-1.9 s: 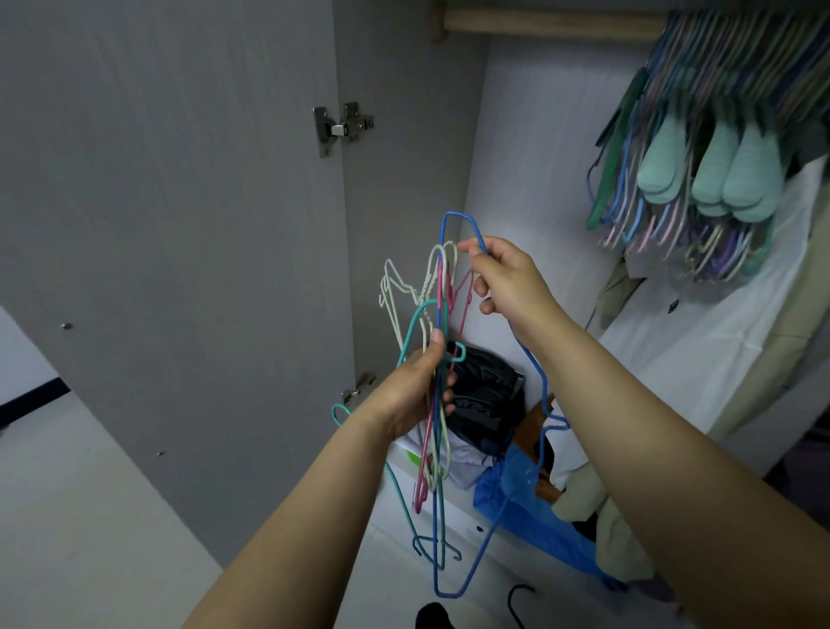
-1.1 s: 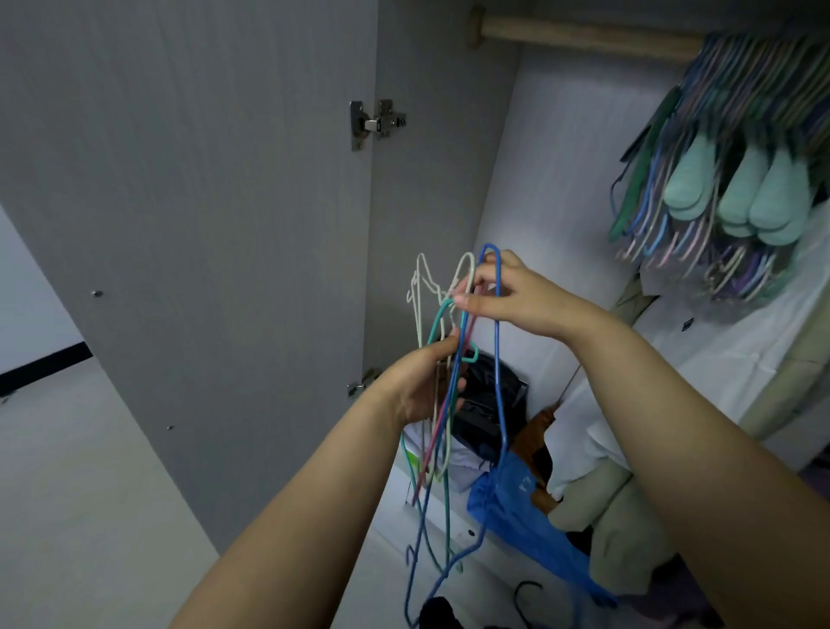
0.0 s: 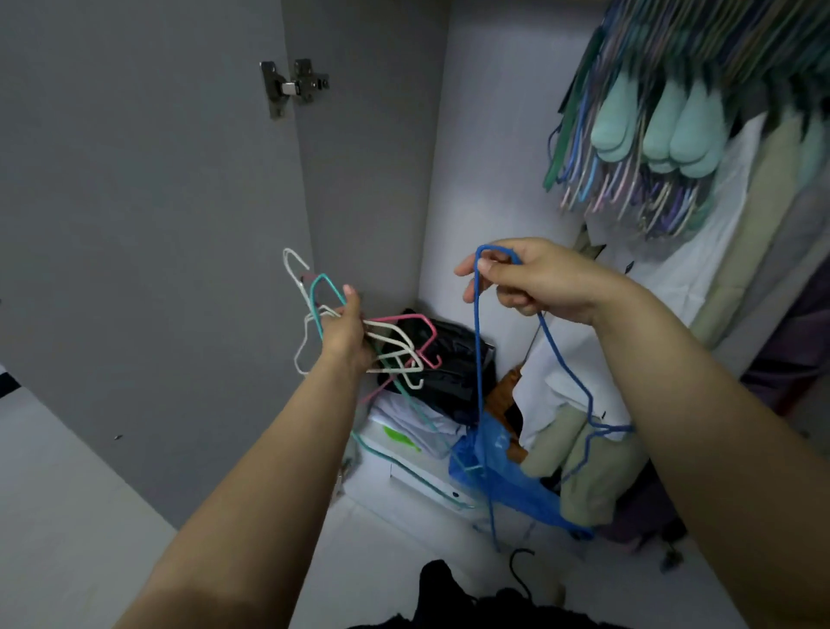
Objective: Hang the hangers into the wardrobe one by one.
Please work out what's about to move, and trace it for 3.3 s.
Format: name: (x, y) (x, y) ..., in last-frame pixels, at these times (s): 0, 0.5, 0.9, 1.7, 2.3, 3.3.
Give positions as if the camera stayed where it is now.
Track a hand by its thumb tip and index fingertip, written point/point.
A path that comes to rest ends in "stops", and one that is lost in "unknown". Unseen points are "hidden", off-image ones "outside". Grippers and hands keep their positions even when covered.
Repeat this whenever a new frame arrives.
bunch of wire hangers: (363, 348) (334, 359) (324, 375) (350, 346) (387, 314) (395, 346)
blue wire hanger: (525, 402) (472, 447) (454, 457) (468, 146) (592, 41) (564, 120)
pink wire hanger: (396, 335) (366, 364) (356, 388) (394, 345) (395, 321) (397, 360)
white wire hanger: (370, 344) (343, 362) (333, 383) (367, 351) (387, 314) (389, 340)
white wire hanger: (331, 337) (315, 346) (307, 362) (320, 338) (381, 293) (388, 326)
teal wire hanger: (389, 402) (377, 419) (371, 425) (392, 387) (439, 393) (411, 399)
left hand: (352, 287)/(358, 307) (339, 335)/(332, 329) (326, 350)/(316, 342) (337, 321)/(324, 310) (399, 251)/(401, 250) (413, 316)/(416, 305)
right hand: (478, 266)/(461, 276) (446, 377)/(472, 384) (461, 385)/(488, 381) (514, 251)/(520, 246) (579, 153)/(569, 150) (436, 266)/(433, 258)

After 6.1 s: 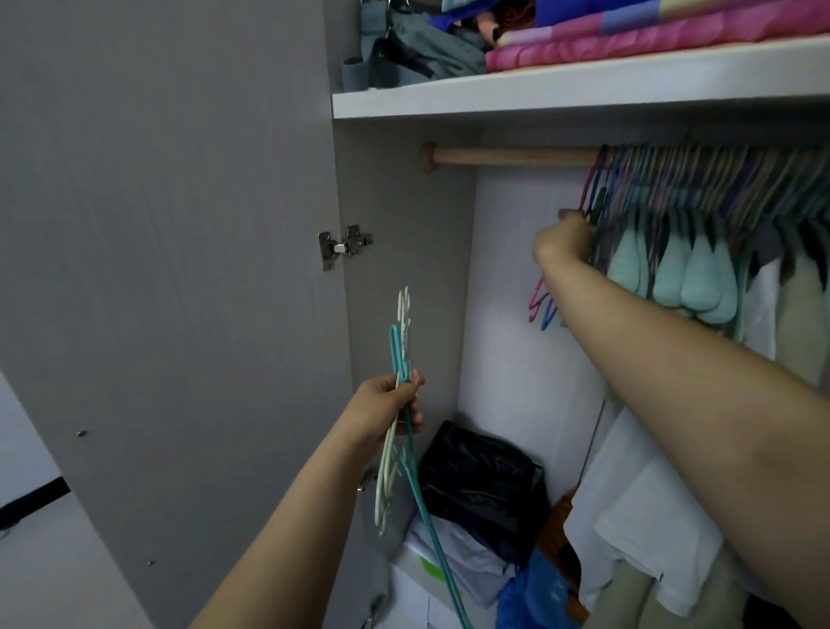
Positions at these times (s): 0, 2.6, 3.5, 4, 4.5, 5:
bunch of wire hangers: (399, 415) (380, 422) (279, 504) hidden hidden hidden
white wire hanger: (392, 428) (573, 251) (558, 269) stops
white wire hanger: (396, 402) (381, 401) (335, 449) (406, 480) (473, 325) (528, 240)
teal wire hanger: (415, 480) (399, 507) (228, 591) (273, 559) (360, 489) (398, 411)
left hand: (418, 372)/(426, 384) (386, 358)/(399, 377) (310, 448)/(295, 483) (322, 432)/(340, 449) (370, 385)/(361, 418) (391, 364)/(381, 386)
right hand: (553, 226)/(568, 219) (555, 275)/(564, 268) (432, 428)/(471, 383) (455, 435)/(495, 448) (512, 342)/(506, 320) (535, 257)/(541, 237)

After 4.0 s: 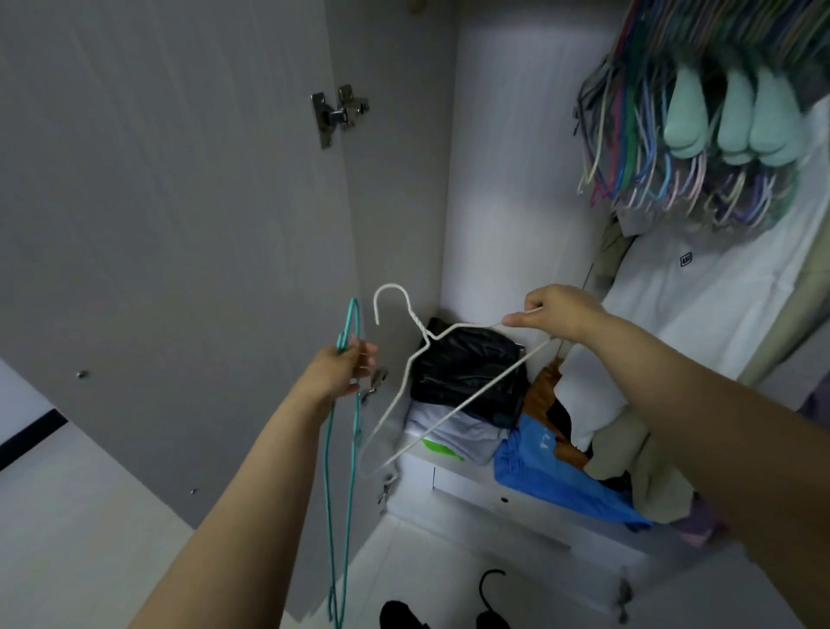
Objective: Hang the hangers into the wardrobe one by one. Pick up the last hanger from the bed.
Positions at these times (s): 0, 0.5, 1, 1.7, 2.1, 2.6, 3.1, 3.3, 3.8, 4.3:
white wire hanger: (447, 370) (500, 204) (558, 95) (594, 102) (605, 107) (605, 107) (605, 107) (605, 107) hidden hidden
teal wire hanger: (342, 460) (410, 384) (447, 300) (482, 140) (564, 64) (590, 78) (601, 111) (601, 111) hidden hidden
left hand: (356, 337)/(378, 350) (394, 282)/(392, 317) (424, 254)/(421, 277) (440, 211)/(444, 244) (508, 126)/(526, 153) (577, 141)/(580, 160) (555, 195)/(558, 180) (470, 260)/(474, 253) outside unknown
right hand: (497, 318)/(536, 325) (554, 214)/(539, 193) (575, 113)/(576, 90) (570, 160)/(594, 128) (572, 145)/(584, 115) (587, 146)/(585, 125) (567, 179)/(561, 143) (484, 241)/(467, 227) outside unknown

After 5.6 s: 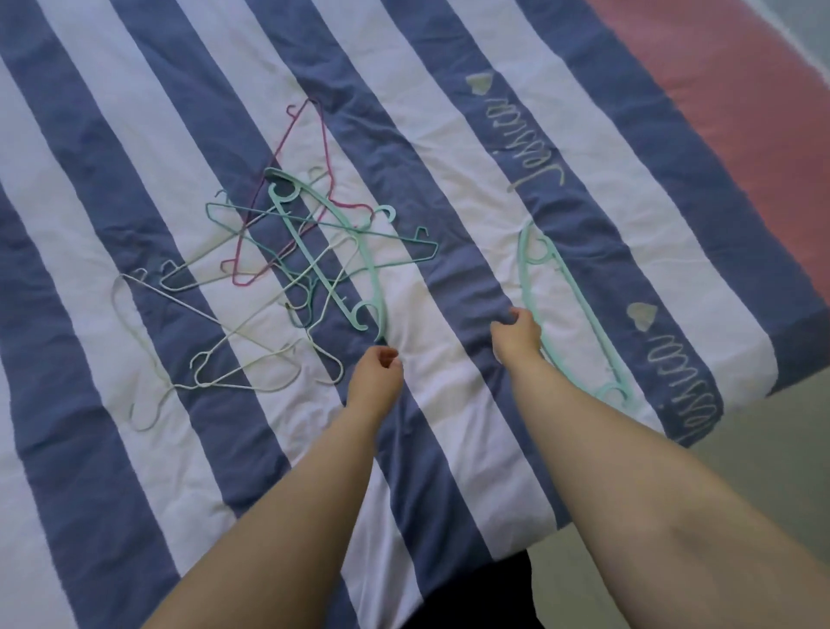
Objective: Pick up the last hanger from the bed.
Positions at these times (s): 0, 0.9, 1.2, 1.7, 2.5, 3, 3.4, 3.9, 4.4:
mint plastic hanger: (567, 322) (327, 241) (354, 240) (366, 231) (411, 247) (412, 251) (417, 248) (429, 267) (467, 289)
bunch of assorted hangers: (292, 266) (292, 266) (275, 272) (288, 254) (317, 264) (313, 271) (320, 276) (335, 300) (343, 354)
left hand: (394, 357)/(394, 352) (265, 349)/(241, 312) (287, 343)/(256, 304) (319, 314)/(312, 240) (356, 309)/(336, 272) (316, 347)/(323, 290) (340, 320)/(344, 270) (360, 334)/(360, 287) (398, 379)/(391, 344)
right hand: (498, 325)/(509, 310) (302, 260)/(303, 238) (332, 268)/(344, 244) (362, 273)/(360, 246) (392, 294)/(395, 276) (392, 314)/(398, 283) (409, 318)/(422, 281) (416, 329)/(443, 291) (484, 347)/(488, 365)

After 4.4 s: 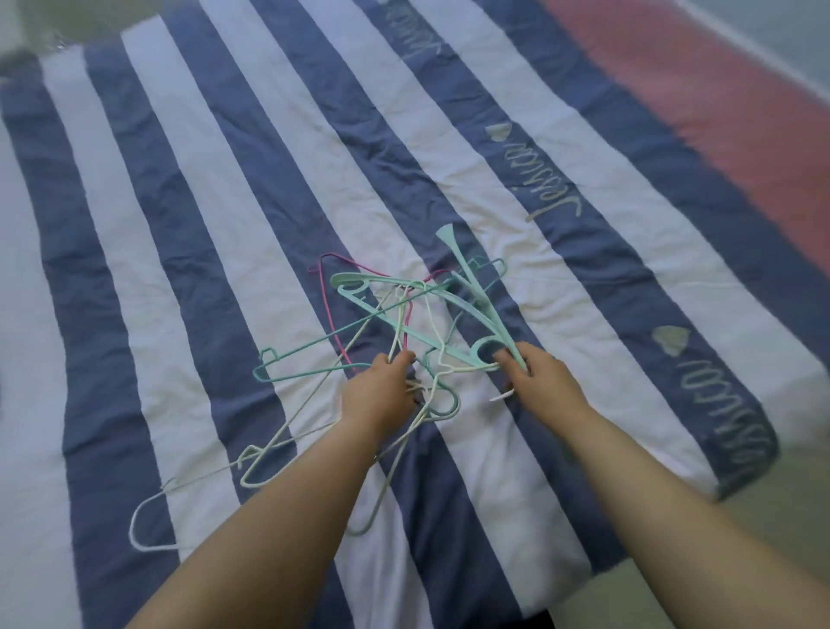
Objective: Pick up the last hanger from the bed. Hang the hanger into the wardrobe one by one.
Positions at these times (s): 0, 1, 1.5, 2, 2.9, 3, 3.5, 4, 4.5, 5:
mint plastic hanger: (482, 298) outside hidden hidden hidden hidden hidden hidden hidden hidden
bunch of assorted hangers: (363, 363) outside hidden hidden hidden hidden hidden hidden hidden hidden
left hand: (415, 386)/(409, 352) outside unknown
right hand: (499, 350)/(503, 369) outside unknown

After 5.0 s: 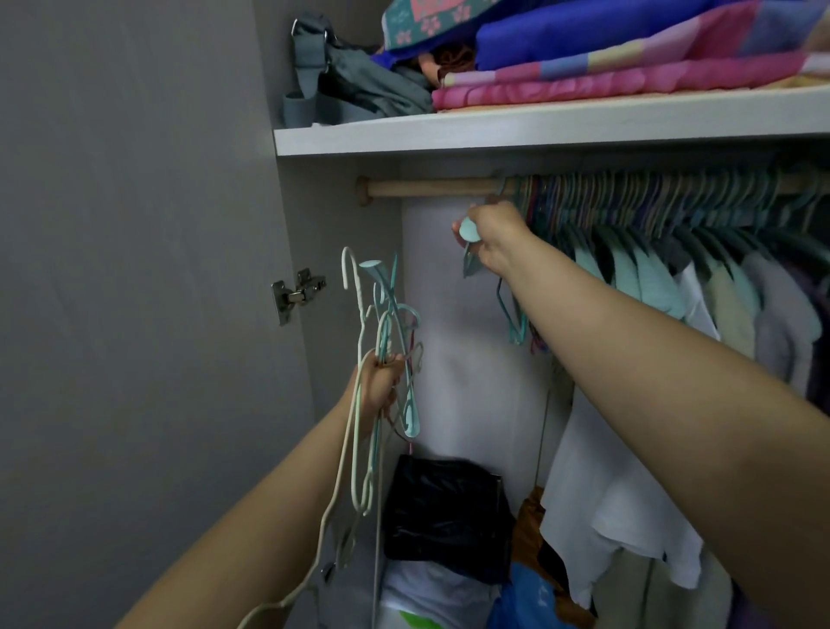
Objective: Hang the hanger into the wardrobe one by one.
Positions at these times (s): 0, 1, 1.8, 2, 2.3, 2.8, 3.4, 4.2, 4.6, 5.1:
mint plastic hanger: (477, 236) (565, 293) stops
bunch of assorted hangers: (380, 376) (417, 453) (428, 537) (412, 550) (387, 542) (371, 551) (366, 525) (374, 449) (367, 434) (364, 458)
cream wire hanger: hidden (477, 487) (482, 536) (488, 512) (515, 493) (547, 489) (504, 486) (479, 246) (494, 263) (527, 295)
left hand: (399, 355)/(393, 370) (426, 382)/(423, 404) (432, 459)/(457, 465) (418, 473)/(438, 478) (402, 481)/(410, 492) (375, 466)/(375, 512) (375, 458)/(377, 501) (386, 385)/(383, 428) (386, 375)/(366, 419) (386, 398)/(369, 437)
right hand: (469, 214)/(474, 203) (436, 463)/(443, 407) (439, 476)/(439, 466) (449, 459)/(476, 457) (460, 452)/(504, 444) (535, 466)/(535, 467) (494, 482)/(498, 472) (484, 243)/(480, 236) (510, 271)/(527, 250) (489, 368)/(503, 331)

